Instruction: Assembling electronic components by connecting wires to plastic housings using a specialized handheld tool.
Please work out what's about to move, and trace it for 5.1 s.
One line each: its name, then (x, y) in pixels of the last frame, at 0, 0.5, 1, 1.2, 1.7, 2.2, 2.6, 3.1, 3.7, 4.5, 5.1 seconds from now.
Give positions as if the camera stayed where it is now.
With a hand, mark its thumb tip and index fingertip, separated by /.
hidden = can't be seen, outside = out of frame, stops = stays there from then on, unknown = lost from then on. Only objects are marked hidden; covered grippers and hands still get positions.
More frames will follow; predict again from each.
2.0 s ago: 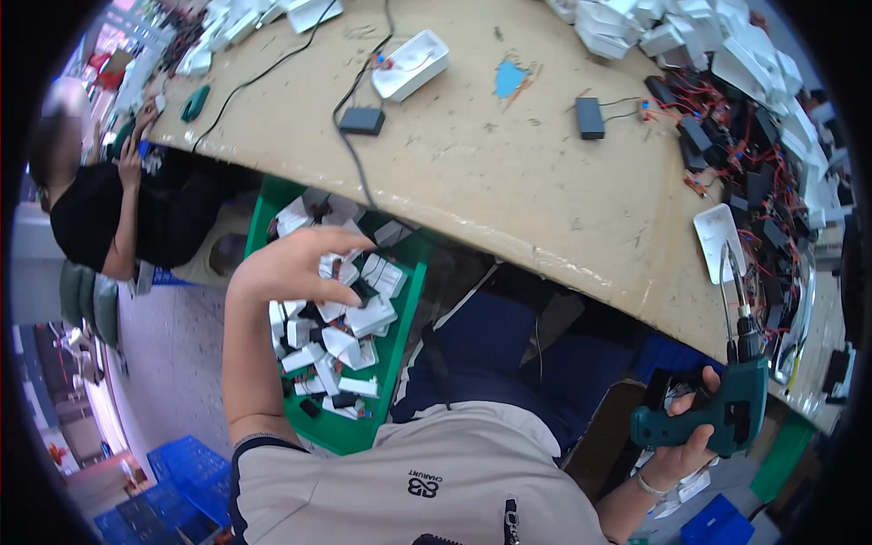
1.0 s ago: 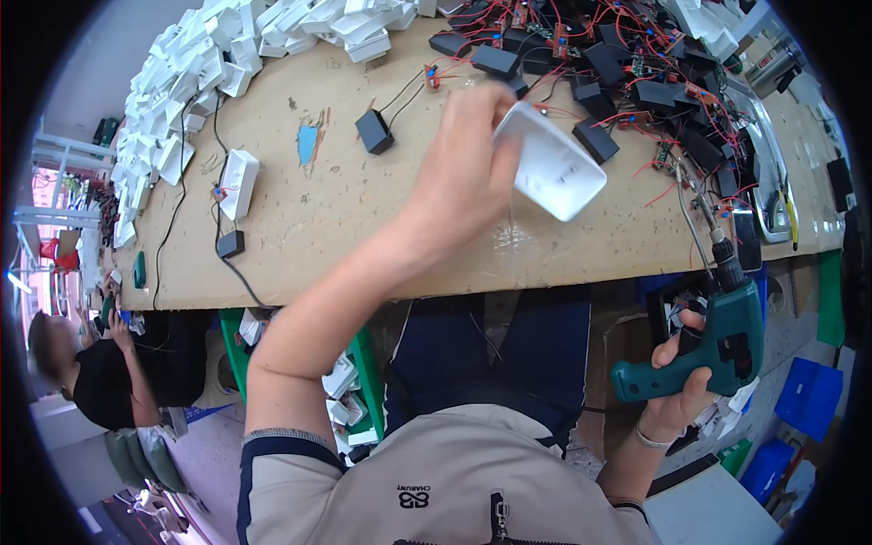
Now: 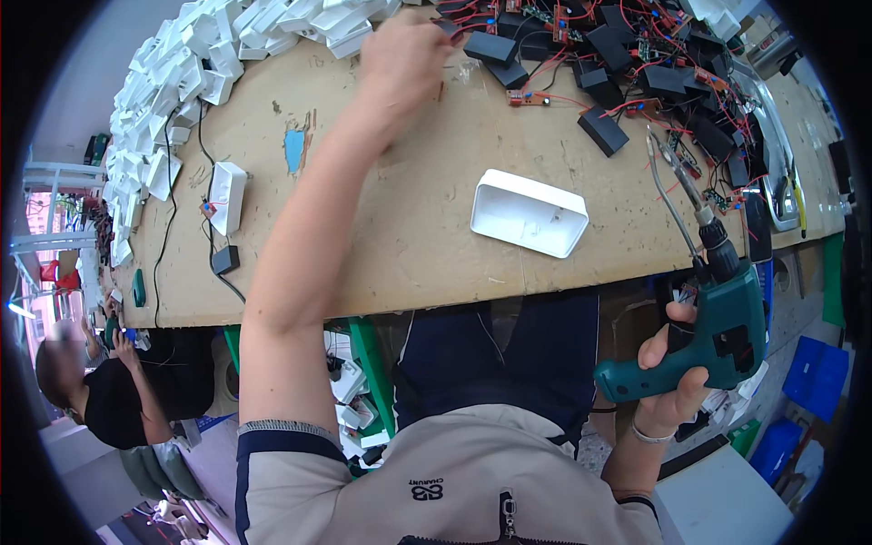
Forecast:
teal soldering gun: (725, 327) (653, 267) (657, 269) (664, 264) (657, 253) (659, 404) (635, 394) (640, 370) (639, 362) stops
white plastic housing: (529, 214) (529, 214) (529, 214) (529, 214) (529, 214) (549, 212) stops
black battery with wired circuit board: (377, 158) (389, 186) (402, 216) (403, 218) (398, 218) (400, 216) stops
left hand: (447, 47)/(442, 38) (422, 240)/(433, 222) (545, 271)/(553, 263) (543, 269)/(550, 261) (525, 254)/(533, 245) (532, 220)/(534, 211) (541, 217)/(534, 216) (549, 209)/(541, 205) (537, 214)/(529, 213) (540, 217)/(530, 215) (544, 207)/(536, 202)
right hand: (703, 377)/(707, 292) (664, 306)/(629, 224) (680, 320)/(620, 237) (677, 311)/(621, 236) (673, 296)/(633, 219) (609, 447)/(638, 368) (584, 436)/(614, 367) (587, 411)/(625, 346) (580, 405)/(622, 347) (579, 408)/(623, 349) (577, 410)/(629, 341)

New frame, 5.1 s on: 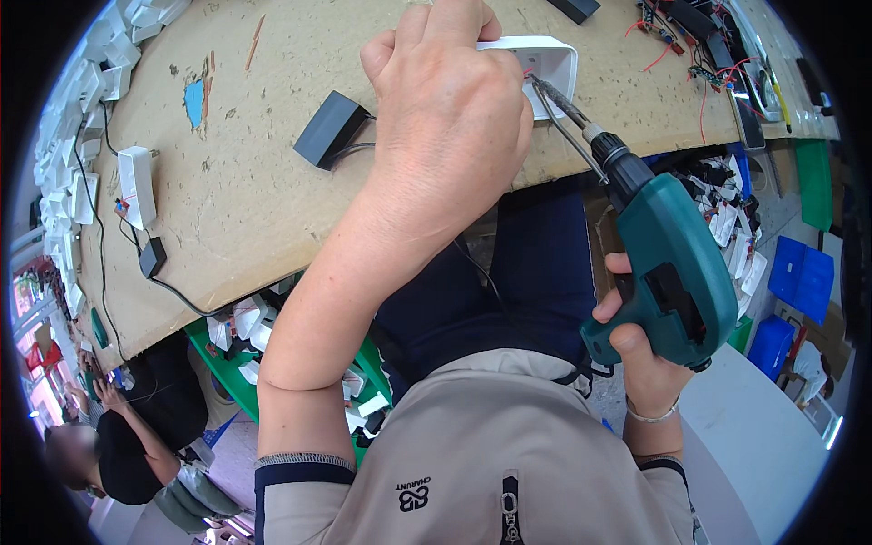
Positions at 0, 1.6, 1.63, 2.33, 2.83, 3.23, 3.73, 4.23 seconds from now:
teal soldering gun: (673, 262) (728, 300) (728, 301) (716, 311) (684, 304) (681, 284) (757, 270) (704, 146)
white plastic housing: (527, 76) (507, 73) (507, 73) (507, 73) (534, 78) (528, 74) (524, 72) (522, 81)
left hand: (514, 76)/(501, 70) (513, 124)/(531, 103) (516, 125)/(533, 105) (502, 108)/(516, 105) (531, 77)/(524, 66) (539, 56)/(532, 52) (542, 118)/(548, 107) (554, 155)/(557, 141)
right hand: (615, 335)/(649, 237) (670, 372)/(699, 258) (672, 371)/(701, 257) (663, 380)/(686, 268) (628, 378)/(644, 274) (627, 356)/(641, 258) (648, 287)/(690, 205) (612, 175)/(665, 106)

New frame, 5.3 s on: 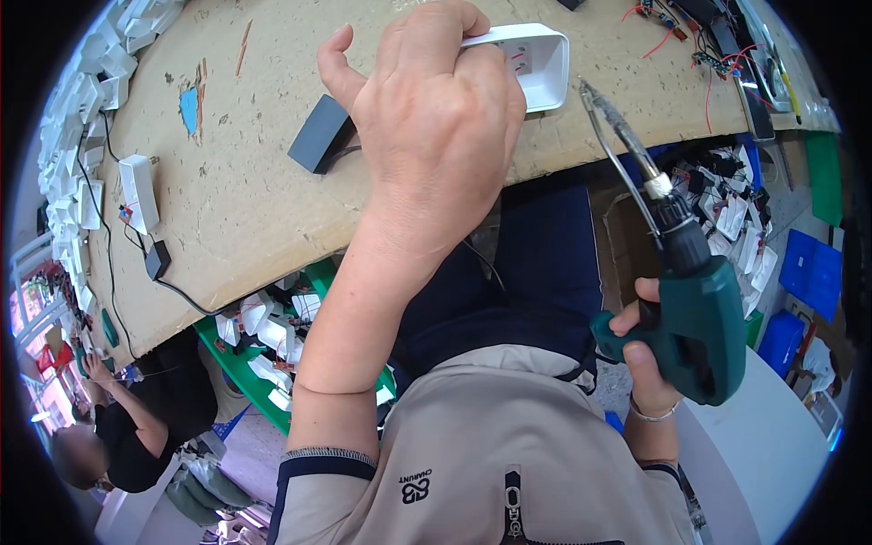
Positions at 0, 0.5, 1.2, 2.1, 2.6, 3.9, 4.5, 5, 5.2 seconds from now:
teal soldering gun: (700, 322) (692, 272) (693, 248) stops
left hand: (504, 70)/(501, 64) (507, 60)/(503, 56) (518, 33)/(512, 45) (523, 32)/(517, 37) (520, 29)/(518, 31) (513, 29)/(510, 36) stops
right hand: (624, 350)/(659, 278) (624, 311)/(651, 240) (627, 298)/(654, 224) (633, 293)/(655, 232) (634, 292)/(657, 234) (629, 296)/(657, 233) (631, 294)/(654, 239) (627, 295)/(654, 229) (627, 297)/(658, 224)

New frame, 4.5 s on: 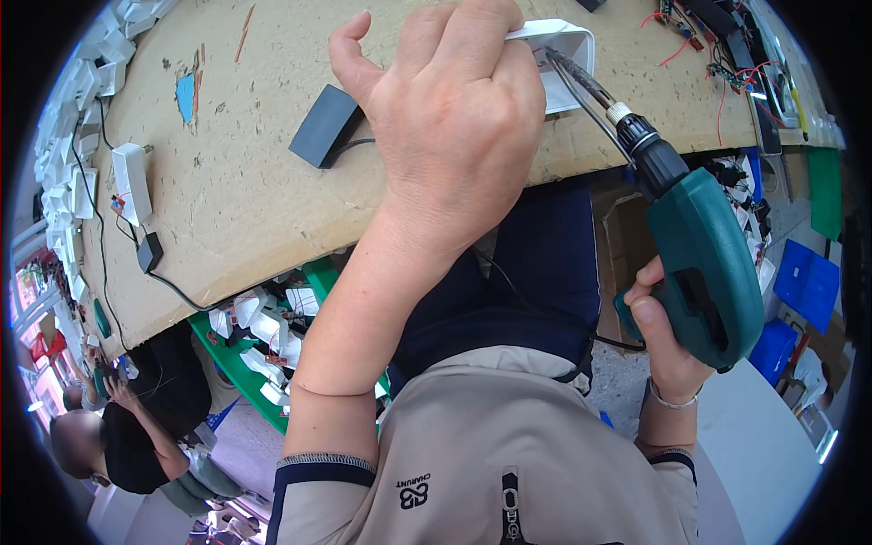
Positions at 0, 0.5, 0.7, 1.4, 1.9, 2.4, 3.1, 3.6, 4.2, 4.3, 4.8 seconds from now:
teal soldering gun: (703, 259) (702, 261) (702, 262) (710, 301) (749, 287) (767, 280) (770, 245) (784, 253) (786, 188) stops
white plastic housing: (546, 64) (545, 64) (546, 64) (541, 63) (546, 69) (403, 69) hidden hidden hidden hidden hidden
black battery with wired circuit board: (326, 125) (325, 125) (326, 125) (324, 127) (330, 123) (285, 146) hidden hidden hidden hidden hidden
white plastic housing: hidden hidden hidden hidden hidden hidden hidden outside outside outside (276, 30)
left hand: (539, 28)/(537, 35) (535, 25)/(534, 35) (536, 28)/(534, 35) (534, 26)/(531, 39) (541, 85)/(530, 25) (417, 157)/(357, 24) (327, 372)/(308, 364) (201, 197)/(166, 140) unknown
right hand: (634, 304)/(660, 250) (630, 305)/(661, 240) (630, 307)/(665, 236) (635, 339)/(671, 264) (703, 323)/(733, 248) (731, 314)/(725, 249) (731, 277)/(728, 193) (751, 288)/(746, 211) (761, 214)/(752, 156) (759, 209)/(751, 152) (758, 215)/(757, 148)

